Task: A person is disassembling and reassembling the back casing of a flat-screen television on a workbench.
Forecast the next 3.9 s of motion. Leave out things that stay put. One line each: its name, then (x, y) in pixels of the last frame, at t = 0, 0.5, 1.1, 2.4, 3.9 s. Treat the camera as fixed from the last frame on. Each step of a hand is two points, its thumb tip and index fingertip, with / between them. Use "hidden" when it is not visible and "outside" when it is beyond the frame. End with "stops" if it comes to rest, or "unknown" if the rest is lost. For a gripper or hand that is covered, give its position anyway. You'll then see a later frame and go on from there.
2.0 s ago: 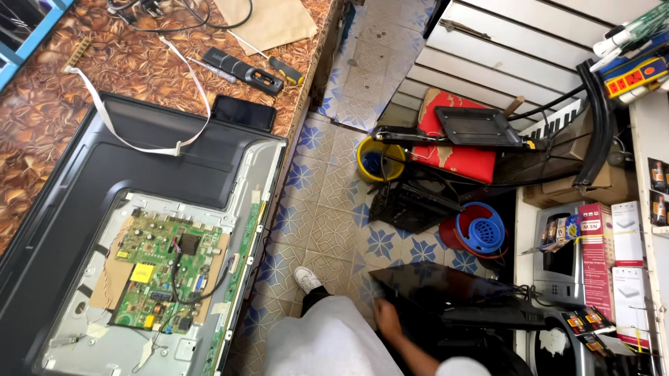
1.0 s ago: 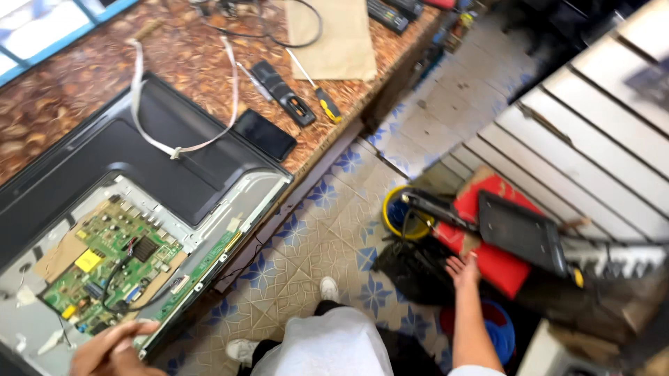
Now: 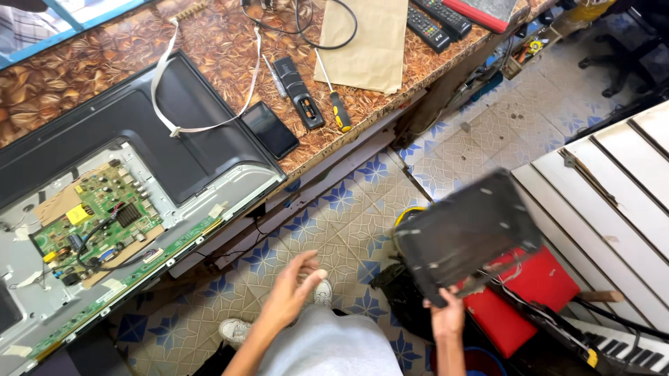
small rectangular black plastic cover: (467, 236) (319, 189) (146, 89) (169, 94) (169, 94)
long black TV speaker cover: (514, 303) (514, 303) (470, 265) (455, 274) outside
left hand: (325, 273)/(319, 253) (271, 266)/(281, 274) (132, 167)/(140, 174) (161, 173)/(174, 169) outside
right hand: (440, 290)/(448, 291) (359, 260)/(355, 251) (461, 266)/(488, 240) (436, 275)/(436, 251) (97, 311)/(122, 311)

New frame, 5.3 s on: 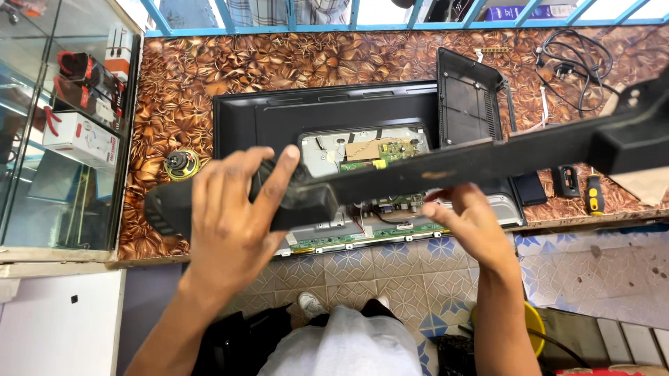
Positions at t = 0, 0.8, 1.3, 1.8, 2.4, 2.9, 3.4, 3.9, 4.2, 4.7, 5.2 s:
long black TV speaker cover: (418, 173) (419, 134) (381, 212) (382, 253) (381, 244) (377, 240) stops
left hand: (277, 208)/(288, 152) (299, 175)/(296, 121) (283, 245)/(297, 197) (294, 272)/(314, 228) (308, 272)/(315, 227) (312, 261)/(316, 227) (308, 256)/(314, 230) stops
right hand: (423, 206)/(417, 184) (518, 186)/(500, 168) (587, 201)/(564, 204) (567, 232)/(552, 227) (531, 209)/(530, 208) (524, 210)/(525, 205) (520, 211)/(523, 204) (520, 215)/(525, 207) (522, 217)/(527, 210) (521, 214)/(525, 206) (521, 213)/(523, 203)

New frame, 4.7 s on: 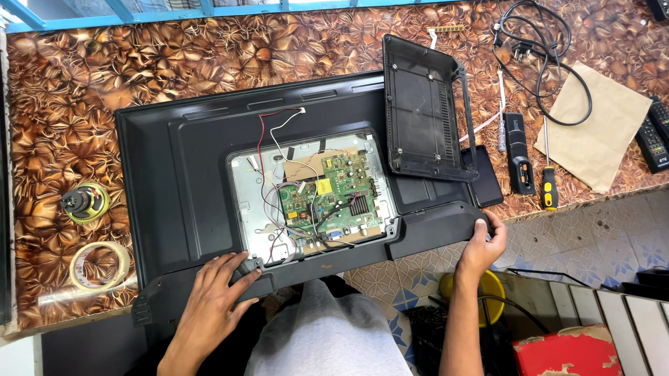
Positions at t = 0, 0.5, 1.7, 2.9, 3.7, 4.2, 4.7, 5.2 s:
left hand: (256, 301)/(259, 273) (257, 302)/(260, 274) (211, 313)/(184, 278) (227, 311)/(211, 264) (226, 311)/(210, 264) (227, 309)/(209, 265) (225, 309)/(205, 275) (225, 310)/(206, 275)
right hand: (483, 222)/(486, 213) (482, 222)/(485, 210) (486, 222)/(487, 212) (459, 246)/(463, 204) (456, 246)/(462, 205) (413, 263)/(389, 228) (375, 272)/(368, 232) (445, 253)/(432, 214)

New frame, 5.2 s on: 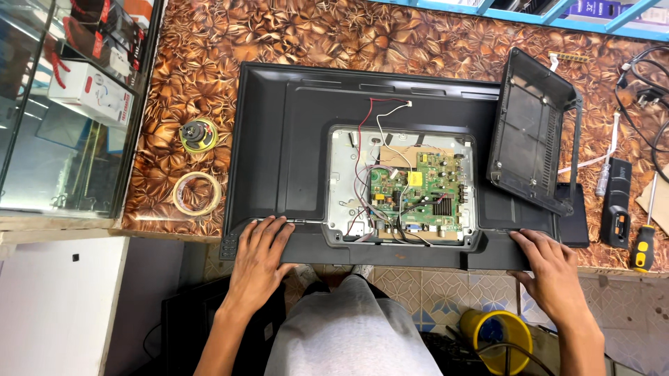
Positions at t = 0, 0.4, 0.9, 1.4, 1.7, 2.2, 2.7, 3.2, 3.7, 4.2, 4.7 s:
long black TV speaker cover: (402, 257) (404, 254) (404, 256) (405, 258) (404, 256) (404, 254) (404, 254) (400, 252) (399, 247) (401, 250) (415, 244)
left hand: (294, 265)/(291, 226) (294, 260)/(289, 220) (293, 263)/(291, 221) (294, 267)/(293, 224) (294, 266)/(293, 223) (295, 263)/(293, 220) (295, 262)/(295, 219) (293, 259)/(293, 219) (323, 265)/(324, 214) (463, 286)/(486, 257) (467, 270)/(501, 227)
right hand: (514, 278)/(513, 235) (520, 277)/(518, 231) (514, 277)/(513, 233) (519, 281)/(514, 235) (522, 280)/(515, 234) (523, 280)/(515, 233) (515, 277)/(517, 232) (508, 271)/(534, 242) (505, 267)/(536, 238) (504, 272)/(540, 230) (524, 256)/(542, 229)

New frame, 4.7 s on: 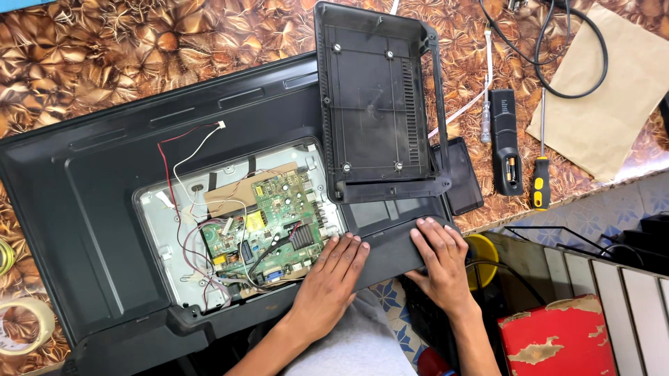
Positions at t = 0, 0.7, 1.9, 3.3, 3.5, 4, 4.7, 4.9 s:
long black TV speaker cover: (277, 304) (270, 308) (271, 312) (258, 317) (251, 320) (239, 315) (233, 311) (232, 311)
left hand: (354, 294)/(367, 246) (361, 292)/(370, 265) (182, 359)/(153, 324) (154, 370)/(117, 336) (156, 375)/(119, 339) outside/(114, 335) (152, 375)/(112, 328) (152, 374)/(113, 329)
right hand: (401, 267)/(413, 232) (397, 271)/(414, 231) (363, 289)/(361, 256) (235, 359)/(218, 329) (195, 374)/(175, 343) (195, 355)/(161, 325) (187, 352)/(155, 320) (189, 350)/(154, 320)

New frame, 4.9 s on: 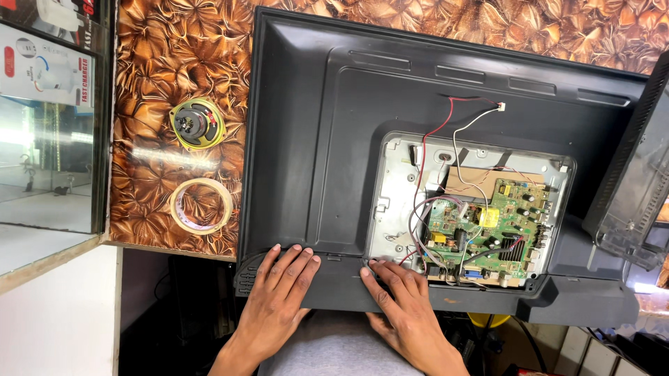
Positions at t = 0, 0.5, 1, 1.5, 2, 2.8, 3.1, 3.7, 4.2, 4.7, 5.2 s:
left hand: (310, 308)/(318, 259) (308, 295)/(315, 260) (319, 292)/(319, 271) (342, 290)/(345, 272) (376, 298)/(386, 282) (377, 301)/(382, 285) (378, 301)/(381, 285) (375, 300)/(382, 281) (385, 305)/(393, 278) (388, 304)/(398, 285) (390, 304)/(398, 283)
right hand: (369, 308)/(363, 269) (364, 308)/(366, 274) (441, 313)/(473, 308) (503, 309)/(540, 292) (506, 312)/(539, 299) (556, 321)/(599, 295) (556, 324)/(595, 296) (556, 322)/(617, 297) (559, 320)/(630, 311) (567, 319)/(641, 318) (573, 321)/(651, 319)

